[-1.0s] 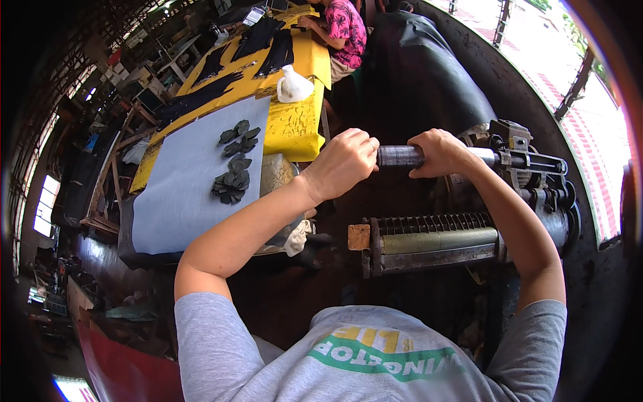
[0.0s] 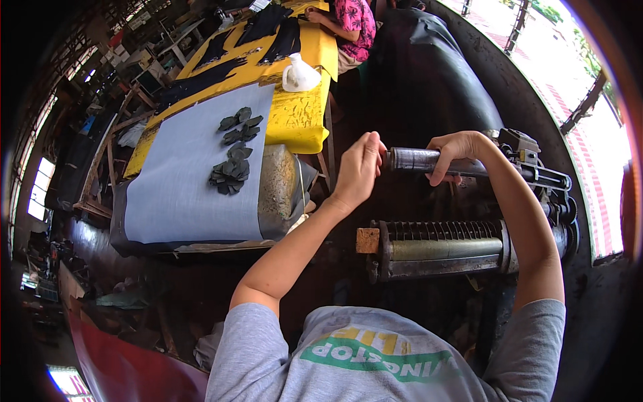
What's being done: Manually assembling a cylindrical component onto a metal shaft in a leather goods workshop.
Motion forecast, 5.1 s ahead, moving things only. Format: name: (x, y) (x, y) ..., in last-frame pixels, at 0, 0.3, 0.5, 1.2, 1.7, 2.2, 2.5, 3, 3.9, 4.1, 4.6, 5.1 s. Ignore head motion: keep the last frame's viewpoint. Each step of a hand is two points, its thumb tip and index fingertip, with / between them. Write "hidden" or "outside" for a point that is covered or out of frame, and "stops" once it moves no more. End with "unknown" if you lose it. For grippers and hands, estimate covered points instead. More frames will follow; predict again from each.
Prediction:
left hand: (378, 135)/(383, 157) (387, 147)/(385, 145) (386, 149)/(385, 146) (384, 149)/(379, 144) (367, 121)/(359, 120) (373, 144)/(375, 134) (395, 151)/(392, 150) (395, 158)/(387, 172) (393, 178)/(385, 163) (395, 175)/(392, 150) (393, 174)/(395, 150) (391, 171)/(392, 156)
right hand: (438, 185)/(438, 180) (438, 186)/(438, 180) (437, 187)/(437, 181) (435, 187)/(437, 181) (441, 186)/(440, 180) (440, 185)/(439, 178) (439, 186)/(438, 179) (440, 186)/(439, 179) (438, 185)/(437, 176) (434, 179)/(433, 159) (429, 174)/(428, 158) (429, 185)/(429, 178)

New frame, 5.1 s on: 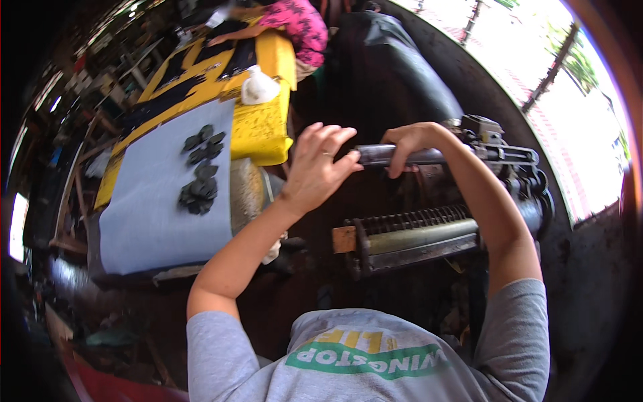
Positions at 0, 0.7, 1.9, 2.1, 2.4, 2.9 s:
right hand: (394, 178)/(394, 172) (391, 178)/(391, 170) (392, 178)/(391, 170) (391, 177)/(391, 169) (392, 178)/(391, 169) (385, 176)/(384, 158)

